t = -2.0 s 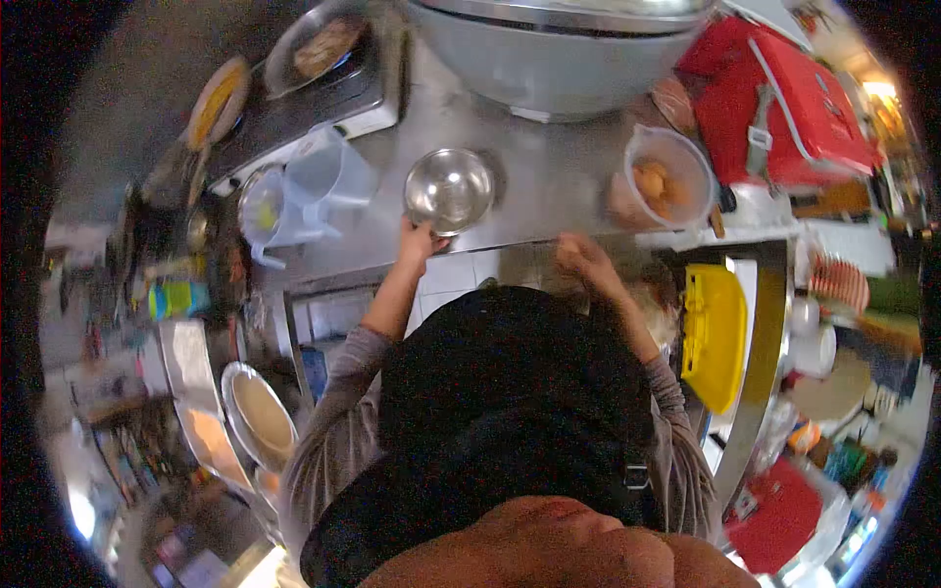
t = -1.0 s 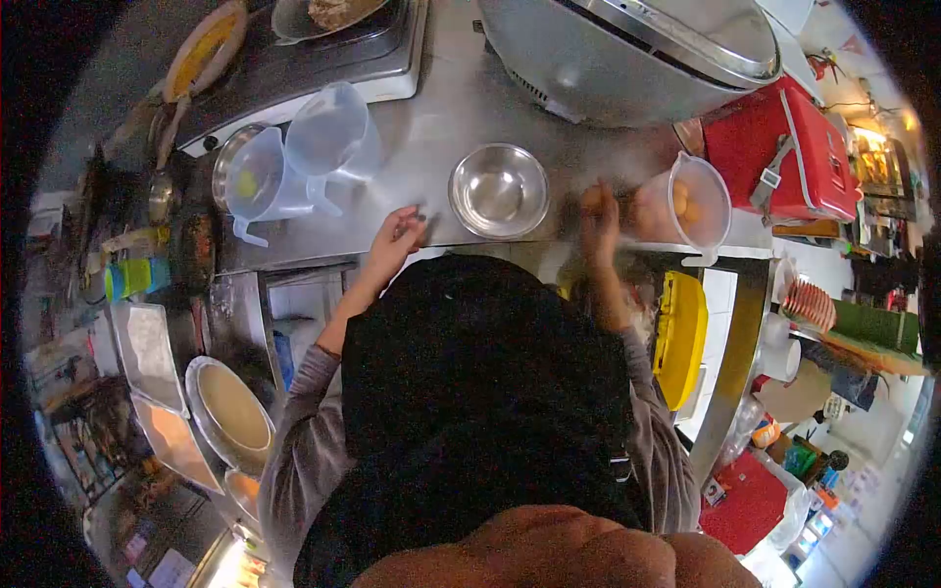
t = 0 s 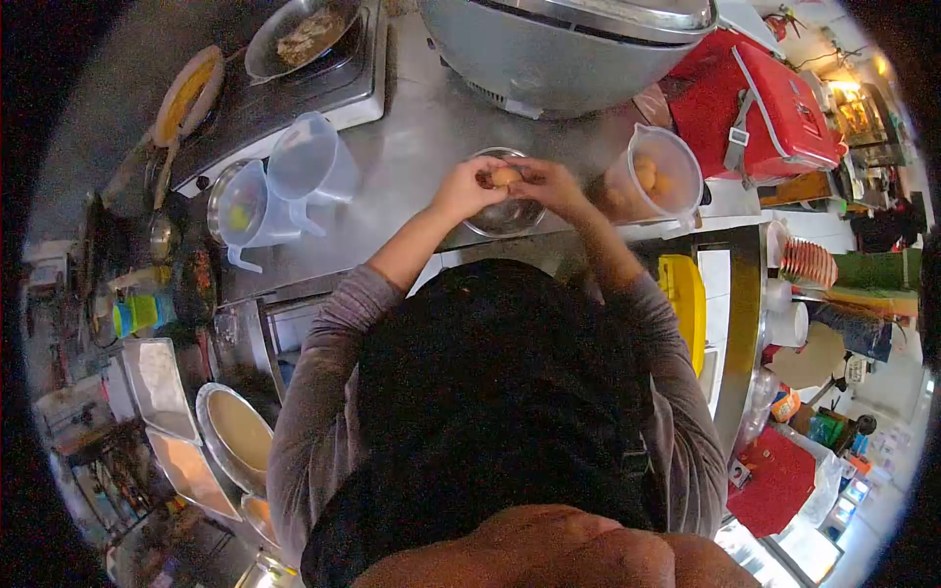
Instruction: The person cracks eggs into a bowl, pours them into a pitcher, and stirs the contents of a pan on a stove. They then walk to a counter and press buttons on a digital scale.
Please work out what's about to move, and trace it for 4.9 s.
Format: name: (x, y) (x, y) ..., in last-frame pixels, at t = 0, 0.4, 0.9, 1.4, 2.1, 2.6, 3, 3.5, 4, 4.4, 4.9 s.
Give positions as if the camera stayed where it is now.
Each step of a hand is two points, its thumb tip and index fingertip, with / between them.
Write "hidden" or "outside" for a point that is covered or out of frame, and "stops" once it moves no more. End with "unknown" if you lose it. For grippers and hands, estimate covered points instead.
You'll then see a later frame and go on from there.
brown egg: (504, 176) (499, 172) (492, 167) (612, 250) hidden hidden hidden hidden hidden hidden hidden
brown egg: hidden hidden hidden hidden hidden hidden (678, 163) (651, 158) (564, 188) (500, 172) (503, 175)
left hand: (508, 192)/(504, 168) (495, 186)/(490, 166) (477, 182)/(490, 157) (510, 177)/(502, 129) (458, 181)/(440, 150) (441, 187)/(426, 164) (455, 188)/(440, 165) (456, 201)/(450, 180) (432, 194)/(425, 179) (491, 185)/(499, 156) (496, 188)/(497, 165)
right hand: (513, 187)/(507, 164) (502, 185)/(498, 160) (508, 183)/(498, 162) (640, 247)/(610, 229) (653, 170)/(640, 155) (647, 165)/(637, 137) (678, 180)/(676, 145) (652, 169)/(651, 146) (561, 199)/(560, 175) (507, 178)/(497, 156) (505, 185)/(504, 166)

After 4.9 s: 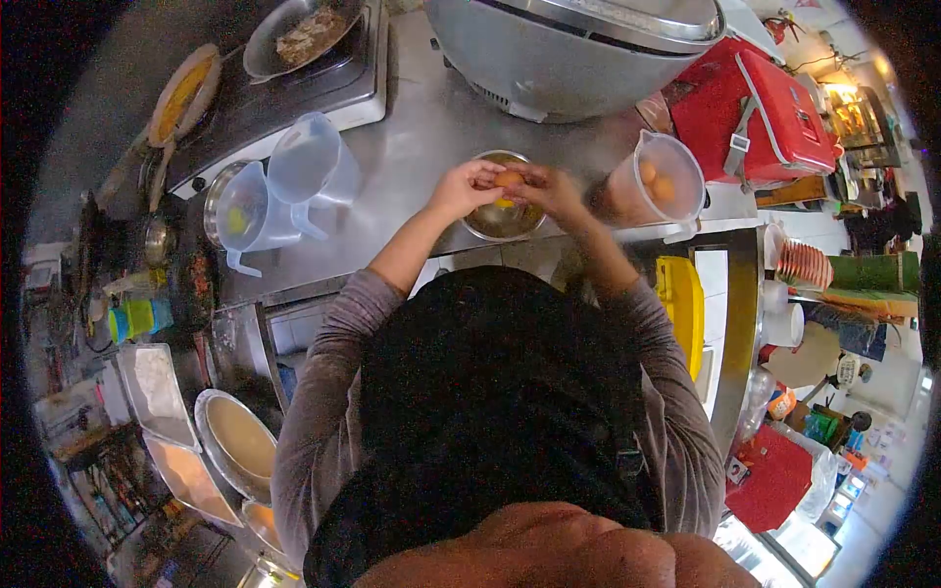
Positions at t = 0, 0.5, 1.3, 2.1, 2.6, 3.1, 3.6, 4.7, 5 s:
brown egg: hidden hidden hidden hidden hidden hidden (671, 181) (696, 181) (686, 168)
left hand: (502, 192)/(503, 170) (502, 193)/(500, 176) (494, 186)/(493, 171) (488, 173)/(489, 169) (454, 175)/(454, 169) (415, 198)/(415, 190) (419, 202)/(421, 196) (432, 206)/(431, 202) (425, 207)/(425, 201)
right hand: (512, 189)/(509, 170) (515, 195)/(512, 168) (514, 184)/(496, 165) (643, 305)/(648, 290) (659, 176)/(656, 170) (640, 188)/(639, 173) (676, 201)/(668, 176) (691, 195)/(699, 163) (682, 186)/(686, 153)

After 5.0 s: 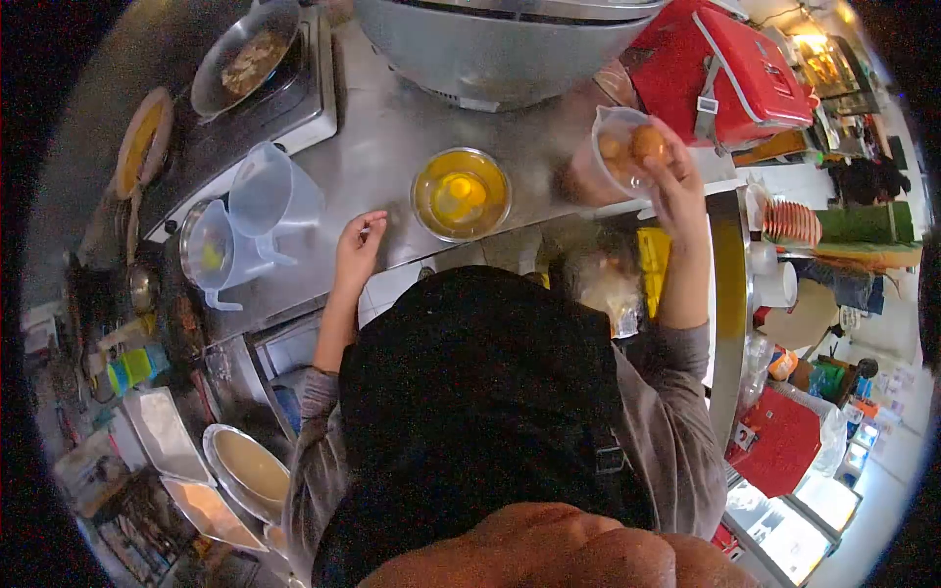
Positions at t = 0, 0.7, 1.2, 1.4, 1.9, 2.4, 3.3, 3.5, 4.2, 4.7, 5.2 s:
brown egg: (647, 143) (528, 172) (463, 181) (464, 183) (465, 181) (456, 177) hidden hidden hidden hidden hidden
brown egg: hidden hidden hidden hidden hidden hidden hidden hidden hidden (639, 151) (656, 135)
left hand: (383, 221)/(383, 213) (392, 220)/(389, 209) (461, 195)/(455, 172) (464, 197)/(454, 178) (462, 190)/(454, 179) (448, 195)/(446, 174) (395, 204)/(385, 181) (389, 207)/(377, 185) (367, 228)/(353, 211) (375, 222)/(365, 211) (379, 219)/(370, 204)
right hand: (643, 162)/(646, 126) (527, 183)/(530, 163) (473, 189)/(464, 170) (473, 194)/(467, 170) (469, 192)/(461, 170) (481, 191)/(458, 175) (676, 241)/(681, 236) (643, 153)/(643, 142) (616, 152)/(613, 142) (651, 165)/(634, 141) (650, 149)/(659, 118)

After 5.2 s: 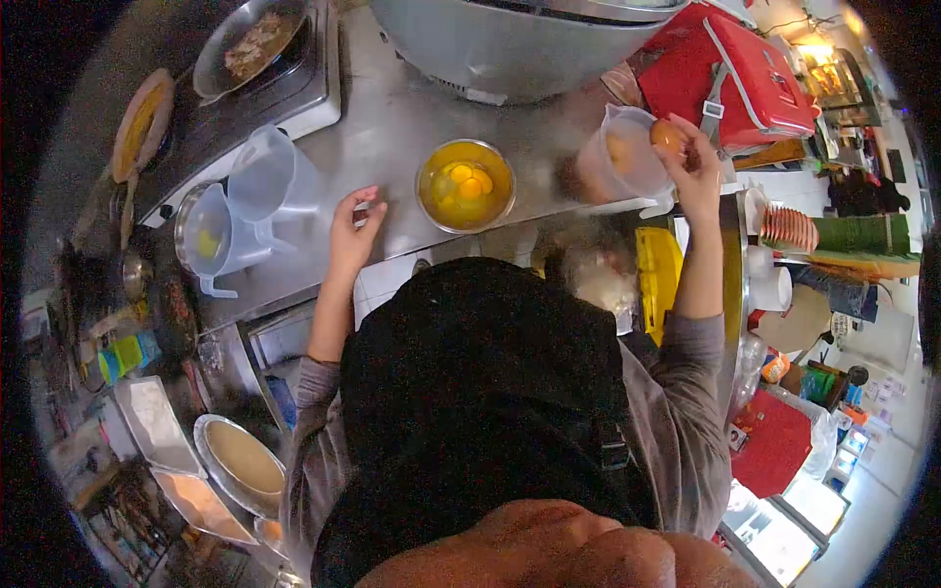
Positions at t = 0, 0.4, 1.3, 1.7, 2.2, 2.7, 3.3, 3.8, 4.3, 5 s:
brown egg: (666, 137) (539, 184) (533, 174) (470, 170) (472, 172) (471, 174) (461, 172) (515, 180) hidden hidden
left hand: (383, 207)/(374, 192) (382, 212)/(374, 197) (434, 199)/(432, 175) (467, 184)/(472, 155) (468, 184)/(464, 167) (469, 183)/(464, 168) (459, 186)/(457, 171) (509, 197)/(512, 148) (433, 214)/(428, 186) (402, 230)/(393, 206)
right hand: (659, 150)/(670, 120) (538, 193)/(542, 169) (530, 183)/(536, 159) (484, 169)/(477, 151) (478, 182)/(477, 159) (474, 187)/(470, 161) (483, 188)/(465, 165) (537, 176)/(513, 165) (671, 232)/(677, 233) (615, 147)/(610, 137)

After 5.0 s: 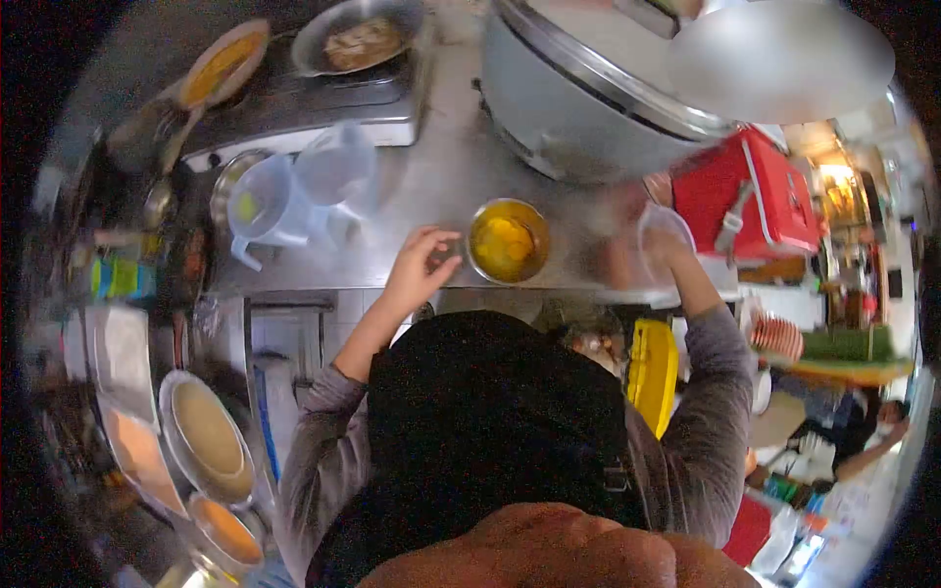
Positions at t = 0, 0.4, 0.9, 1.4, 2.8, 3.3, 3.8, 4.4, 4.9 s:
brown egg: hidden hidden (657, 245) (682, 249) (565, 240) (521, 231) (522, 232) (524, 230) (543, 222)
left hand: (457, 261)/(457, 237) (450, 262)/(449, 239) (457, 266)/(459, 243) (471, 262)/(475, 239) (492, 258)/(497, 232) (516, 241)/(514, 223) (518, 241)/(513, 231) (519, 239)/(515, 228) (537, 239)/(553, 209)
right hand: (642, 240)/(640, 230) (649, 234)/(647, 227) (652, 256)/(651, 240) (673, 261)/(677, 242) (571, 247)/(569, 228) (525, 243)/(526, 218) (521, 244)/(526, 225) (528, 247)/(527, 222) (545, 225)/(535, 214)

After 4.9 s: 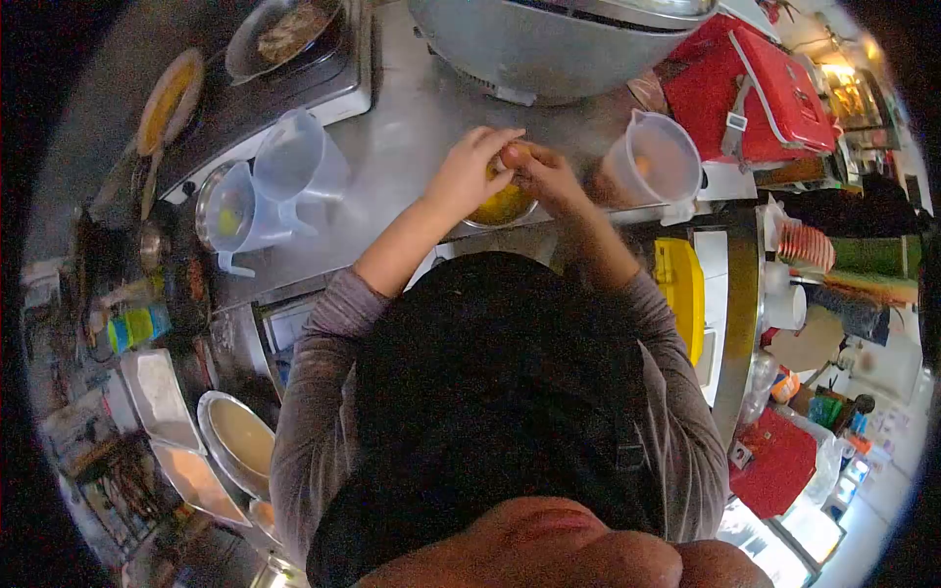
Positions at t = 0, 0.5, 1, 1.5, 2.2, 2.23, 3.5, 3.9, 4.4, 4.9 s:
brown egg: hidden hidden hidden hidden (647, 151) (652, 152) (569, 179) (562, 175) (493, 165) (498, 166)
left hand: (508, 175)/(517, 138) (450, 200)/(446, 166) (443, 201)/(437, 175) (421, 219)/(415, 198) (437, 219)/(432, 199) (437, 219)/(432, 199) (443, 213)/(441, 193) (457, 205)/(457, 184) (492, 181)/(490, 152) (494, 175)/(490, 161)
right hand: (517, 157)/(507, 147) (651, 274)/(661, 267) (631, 159)/(626, 149) (628, 151)/(623, 145) (638, 161)/(628, 150) (643, 162)/(633, 149) (562, 188)/(571, 166) (560, 181)/(560, 166) (505, 175)/(500, 150) (498, 180)/(503, 155)

